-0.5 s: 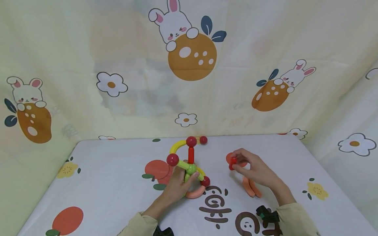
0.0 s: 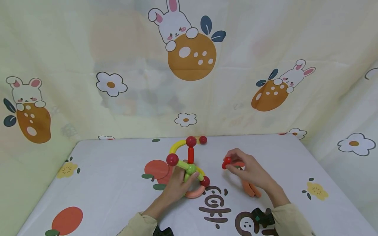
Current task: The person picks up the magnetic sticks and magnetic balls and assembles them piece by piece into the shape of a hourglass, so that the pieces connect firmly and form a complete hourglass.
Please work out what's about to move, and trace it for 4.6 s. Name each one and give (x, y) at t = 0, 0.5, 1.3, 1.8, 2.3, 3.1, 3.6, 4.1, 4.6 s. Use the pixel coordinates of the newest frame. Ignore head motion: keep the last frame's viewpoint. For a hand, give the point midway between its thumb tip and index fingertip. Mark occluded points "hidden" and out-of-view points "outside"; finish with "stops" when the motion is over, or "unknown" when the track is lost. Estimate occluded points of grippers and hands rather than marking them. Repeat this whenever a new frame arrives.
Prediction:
short red magnetic stick: (226, 163) (217, 163) (204, 162) (201, 162) (198, 162) stops
right hand: (231, 162) (222, 162) (210, 161) (207, 161) (204, 162) (209, 158) (209, 151) (213, 142) (209, 140)

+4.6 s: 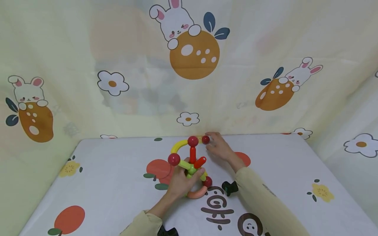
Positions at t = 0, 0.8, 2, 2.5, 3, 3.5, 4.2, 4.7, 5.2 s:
dark red magnetic ball: (206, 140) (207, 142) (206, 144) (209, 148) (210, 149) (209, 152) (204, 157) stops
right hand: (212, 139) (212, 139) (213, 141) (216, 145) (216, 146) (216, 150) (209, 156) (209, 156) (223, 151)

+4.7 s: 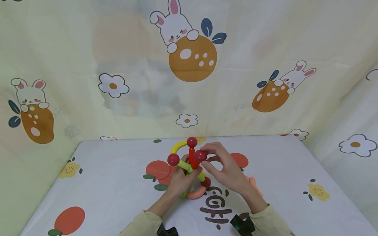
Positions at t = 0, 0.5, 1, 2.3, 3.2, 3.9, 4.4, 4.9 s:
curved peach magnetic stick: hidden (249, 192) (249, 192) (244, 188) (238, 178) (235, 168) (232, 164) (226, 160)
right hand: (207, 156) (221, 151) (228, 157) (247, 183) (241, 176) (238, 165) (235, 160) (227, 154)

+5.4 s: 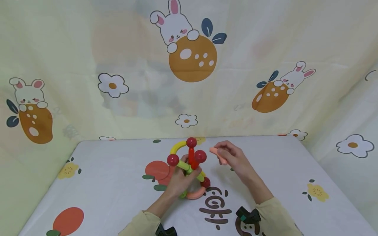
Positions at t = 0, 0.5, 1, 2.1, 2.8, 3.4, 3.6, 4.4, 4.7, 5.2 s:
dark red magnetic ball: (201, 156) (201, 157) (201, 156) (200, 157) (203, 157) (205, 159) (206, 157) (211, 154) stops
curved peach magnetic stick: (219, 155) (215, 152) (211, 150) (204, 145) (203, 145) (202, 145) stops
left hand: (205, 161) (205, 160) (205, 160) (203, 161) (203, 160) (204, 160) (203, 159) (200, 161) (202, 162) (197, 162)
right hand: (221, 148) (218, 145) (215, 142) (210, 139) (209, 138) (208, 139) (209, 141) (211, 142) (214, 141) (233, 154)

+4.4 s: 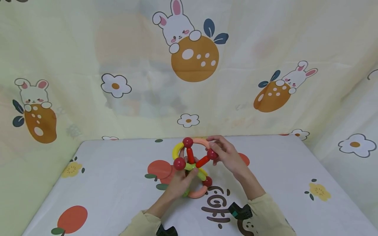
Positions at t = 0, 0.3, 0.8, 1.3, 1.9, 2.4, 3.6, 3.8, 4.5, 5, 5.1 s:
curved peach magnetic stick: (256, 187) (256, 187) (256, 187) (256, 187) (258, 189) (256, 186) (234, 168) (233, 167) (227, 164) (221, 163) (220, 163)
right hand: (213, 142) (216, 140) (235, 153) (251, 174) (254, 181) (253, 178) (236, 158) (235, 157) (232, 155) (226, 155) (226, 155)

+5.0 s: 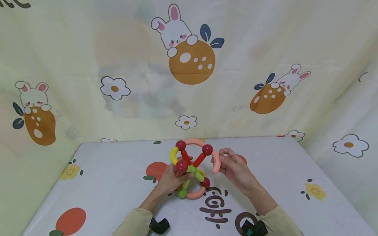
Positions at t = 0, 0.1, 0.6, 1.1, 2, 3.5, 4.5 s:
curved peach magnetic stick: (217, 162) (217, 162) (214, 163) (208, 164) (201, 165) (197, 166) (198, 167)
right hand: (223, 155) (223, 155) (220, 155) (215, 158) (212, 157) (209, 159) (210, 161)

